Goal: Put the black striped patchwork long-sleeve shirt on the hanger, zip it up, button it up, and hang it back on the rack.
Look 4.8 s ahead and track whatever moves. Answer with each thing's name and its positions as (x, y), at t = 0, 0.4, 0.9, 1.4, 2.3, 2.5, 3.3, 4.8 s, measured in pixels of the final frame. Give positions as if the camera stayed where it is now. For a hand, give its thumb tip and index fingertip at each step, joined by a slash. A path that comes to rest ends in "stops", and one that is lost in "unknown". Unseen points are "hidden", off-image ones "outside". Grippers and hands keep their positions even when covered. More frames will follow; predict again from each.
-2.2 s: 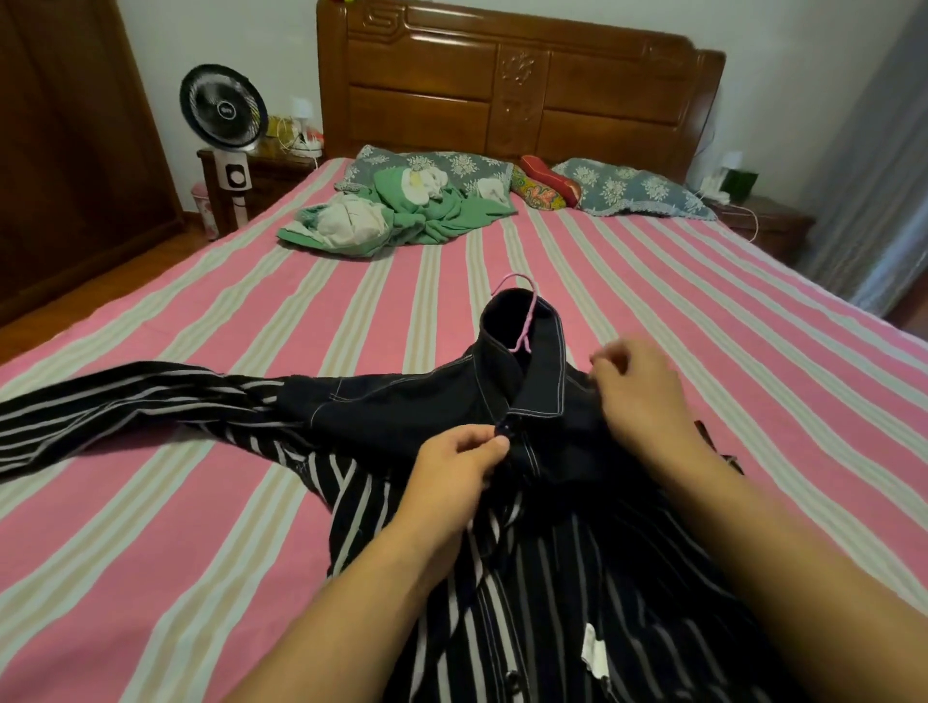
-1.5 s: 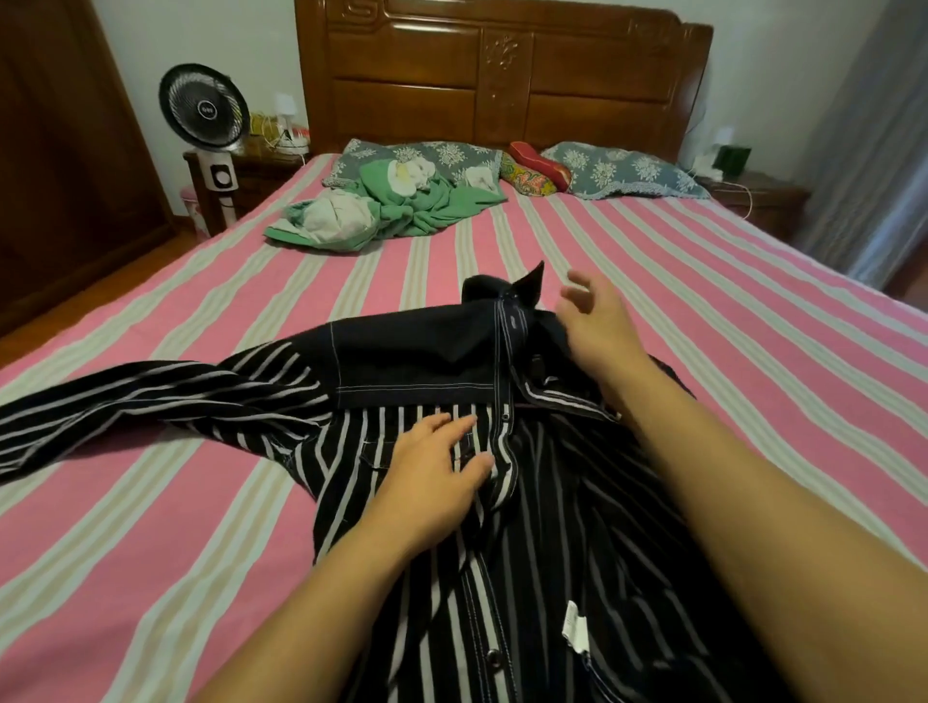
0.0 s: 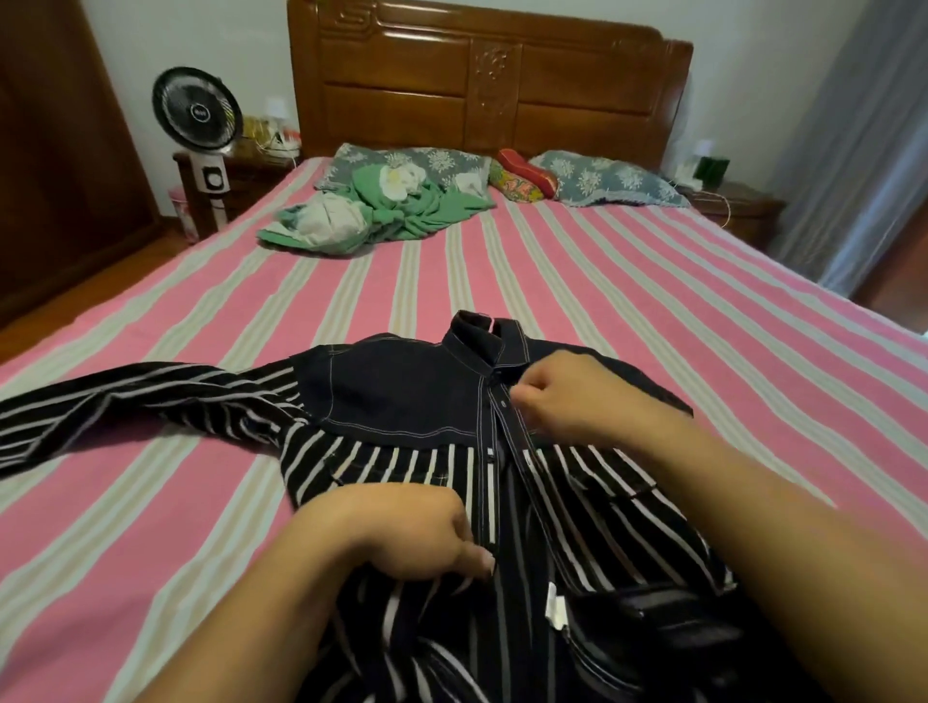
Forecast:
black striped patchwork shirt: (510, 529) (492, 506) (488, 510) (493, 499) stops
left hand: (495, 555)/(459, 579) (472, 401)/(482, 396) (476, 415)/(483, 412) (470, 403)/(476, 406) (479, 399)/(488, 400) (471, 404)/(482, 407) (481, 398)/(488, 394) (476, 387)/(467, 380)
right hand: (516, 389)/(533, 422) (484, 407)/(510, 403) (497, 412)/(505, 404) (496, 404)/(503, 408) (491, 396)/(495, 408) (484, 392)/(499, 407) (489, 395)/(495, 383) (485, 398)/(483, 388)

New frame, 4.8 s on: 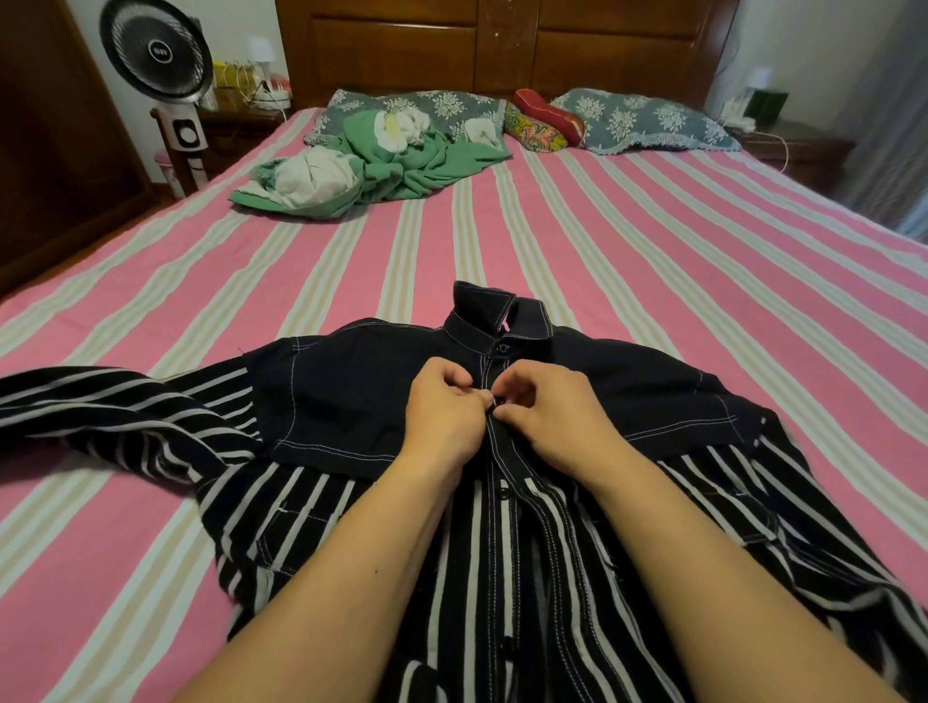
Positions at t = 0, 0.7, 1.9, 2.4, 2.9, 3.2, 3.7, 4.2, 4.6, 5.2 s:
black striped patchwork shirt: (510, 551) (521, 579) (524, 592) (522, 602) (510, 601) (512, 600) (505, 599) (514, 592) (510, 569) (544, 477)
left hand: (485, 396)/(473, 387) (498, 491)/(503, 494) (503, 517)/(514, 513) (493, 510)/(511, 502) (508, 480)/(515, 504) (508, 484)/(508, 494) (478, 495)/(472, 483) (495, 515)/(503, 496) (477, 495)/(504, 477) (527, 590)/(482, 466)
right hand: (497, 411)/(495, 399) (521, 474)/(528, 470) (510, 491)/(510, 508) (537, 514)/(508, 503) (518, 529)/(498, 508) (518, 529)/(495, 507) (499, 498)/(490, 481) (541, 468)/(526, 479) (588, 358)/(603, 352) (573, 351)/(577, 320)

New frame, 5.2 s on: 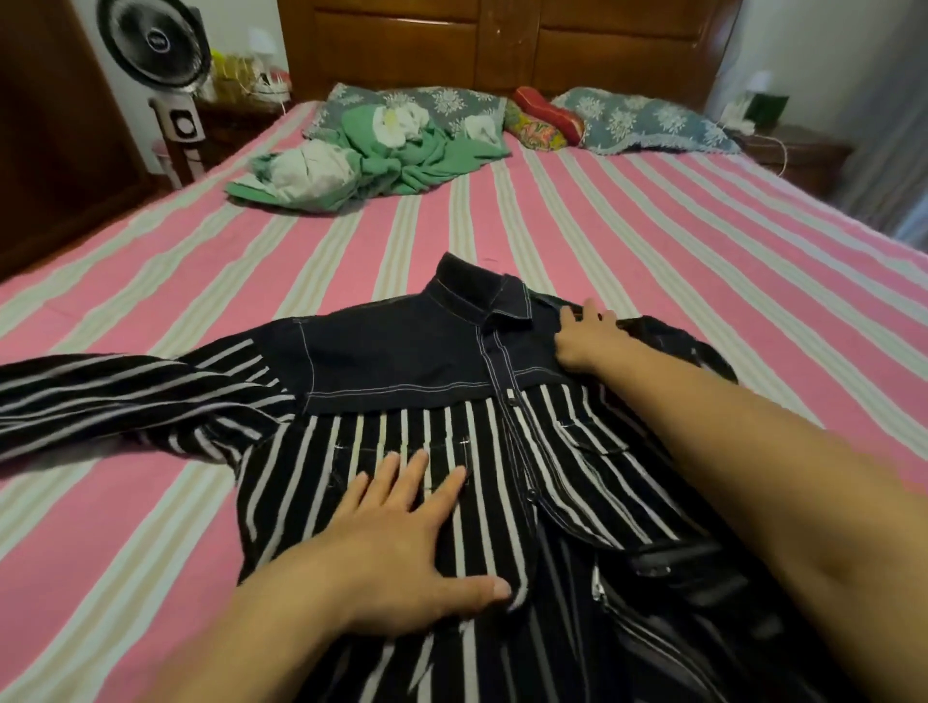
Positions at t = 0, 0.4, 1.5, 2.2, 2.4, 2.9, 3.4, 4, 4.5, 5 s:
black striped patchwork shirt: (529, 471) (544, 545) outside (556, 648) (552, 634) (542, 679) (567, 679) (531, 522) (528, 520) (541, 520)
left hand: (505, 581)/(466, 458) outside/(548, 628) outside outside outside outside/(469, 632) outside (506, 532)/(522, 496) (525, 522)/(528, 514) (530, 521)/(530, 506)
right hand: (562, 348)/(567, 317) (671, 649)/(673, 565) outside outside outside outside outside (536, 547)/(558, 507) (551, 527)/(547, 507) (580, 506)/(574, 523)

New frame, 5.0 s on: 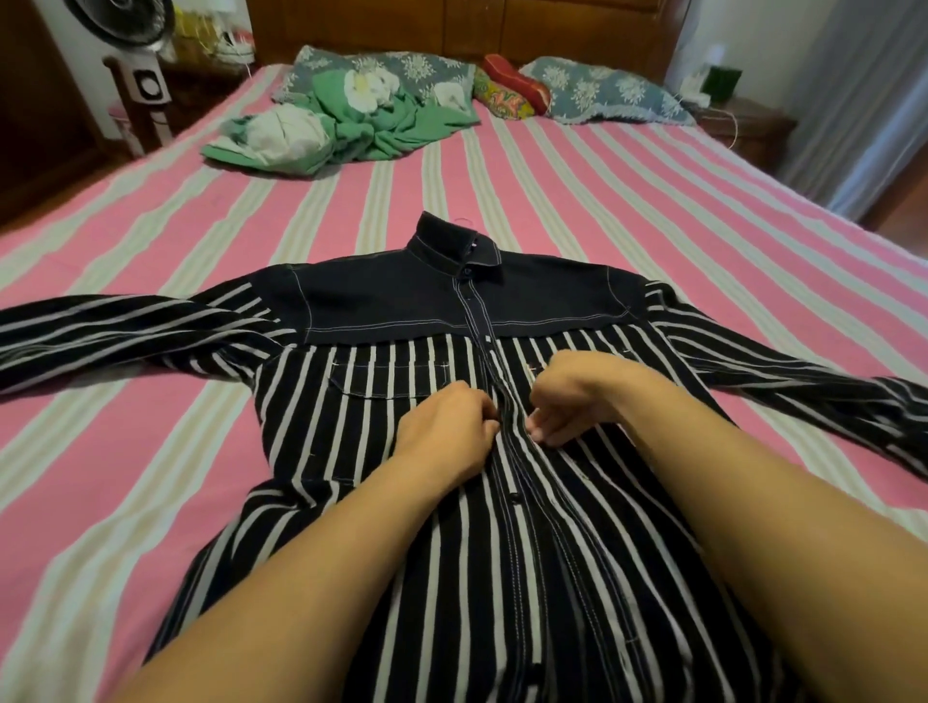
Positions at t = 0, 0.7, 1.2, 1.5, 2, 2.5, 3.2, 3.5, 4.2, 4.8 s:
left hand: (496, 414)/(496, 406) (489, 403)/(494, 409) (491, 404)/(504, 413) (493, 405)/(502, 407) (499, 396)/(501, 404) (492, 410)/(498, 408) (495, 506)/(500, 511) (510, 500)/(517, 510) (507, 503)/(517, 502) (520, 476)/(516, 491)
right hand: (535, 402)/(530, 416) (511, 422)/(525, 419) (506, 406)/(497, 413) (508, 404)/(501, 406) (517, 418)/(501, 402) (498, 409)/(499, 417) (532, 504)/(524, 490) (538, 481)/(540, 496) (533, 488)/(529, 484) (553, 516)/(519, 488)

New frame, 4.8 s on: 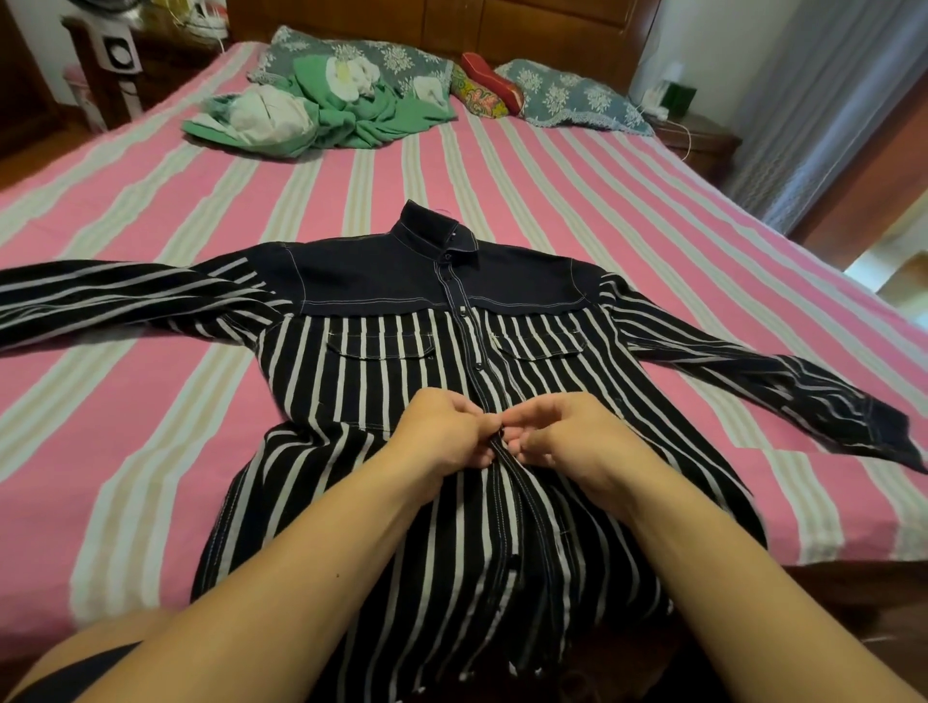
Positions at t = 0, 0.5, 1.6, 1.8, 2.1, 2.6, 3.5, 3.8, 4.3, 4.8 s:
black striped patchwork shirt: (481, 374) (484, 382) (503, 412) (498, 411) (496, 409) (495, 412) (500, 427) (506, 436) (521, 429) (518, 417)
left hand: (497, 419)/(494, 430) (501, 440)/(499, 434) (534, 528)/(531, 530) (540, 524)/(541, 520) (545, 518)/(552, 516) (539, 497)/(539, 512) (421, 548)/(359, 524) (302, 491)/(237, 489) (281, 542)/(232, 526) (536, 448)/(521, 428)
right hand: (523, 449)/(496, 426) (507, 431)/(503, 441) (548, 529)/(555, 546) (553, 517)/(561, 533) (550, 519)/(559, 518) (560, 532)/(547, 514) (706, 532)/(749, 534) (834, 478)/(841, 494) (792, 511)/(815, 523) (808, 429)/(801, 422)

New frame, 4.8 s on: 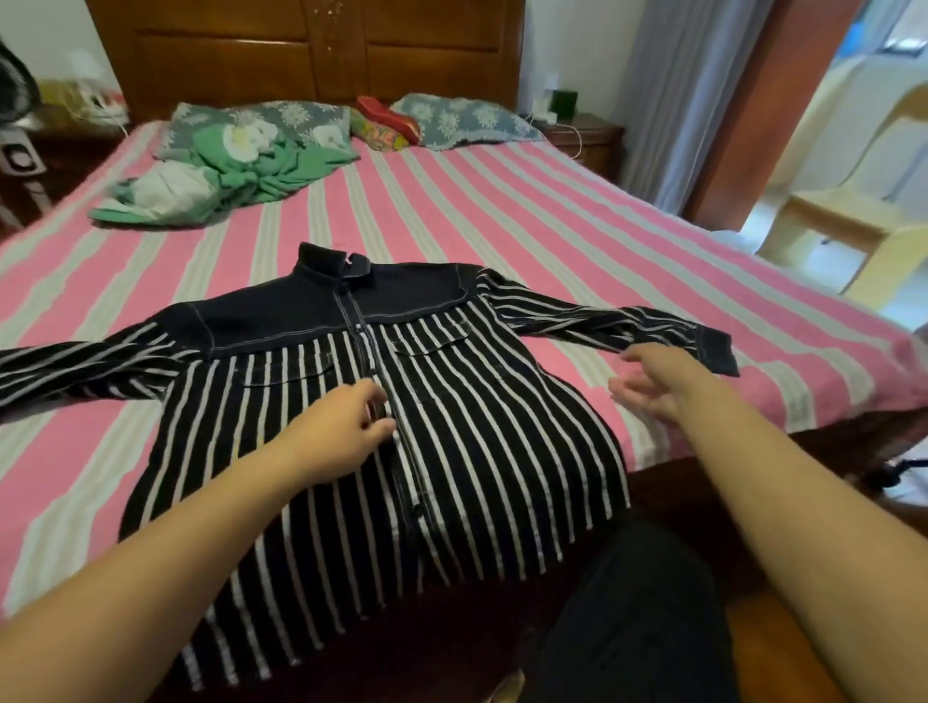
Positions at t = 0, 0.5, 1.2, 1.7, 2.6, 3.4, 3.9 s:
black striped patchwork shirt: (380, 399) (376, 380) (360, 393) (354, 376) (352, 375) (360, 376) (360, 374)
left hand: (395, 419)/(387, 408) (292, 315)/(314, 332) (245, 438)/(255, 388) (155, 359)/(190, 374) (248, 452)/(289, 409) (322, 436)/(320, 405) (319, 411)/(324, 415)
right hand: (619, 359)/(619, 356) (555, 250)/(543, 213) (396, 381)/(379, 326) (400, 375)/(384, 337) (407, 360)/(369, 358) (364, 424)/(338, 425) (344, 428)/(340, 434)

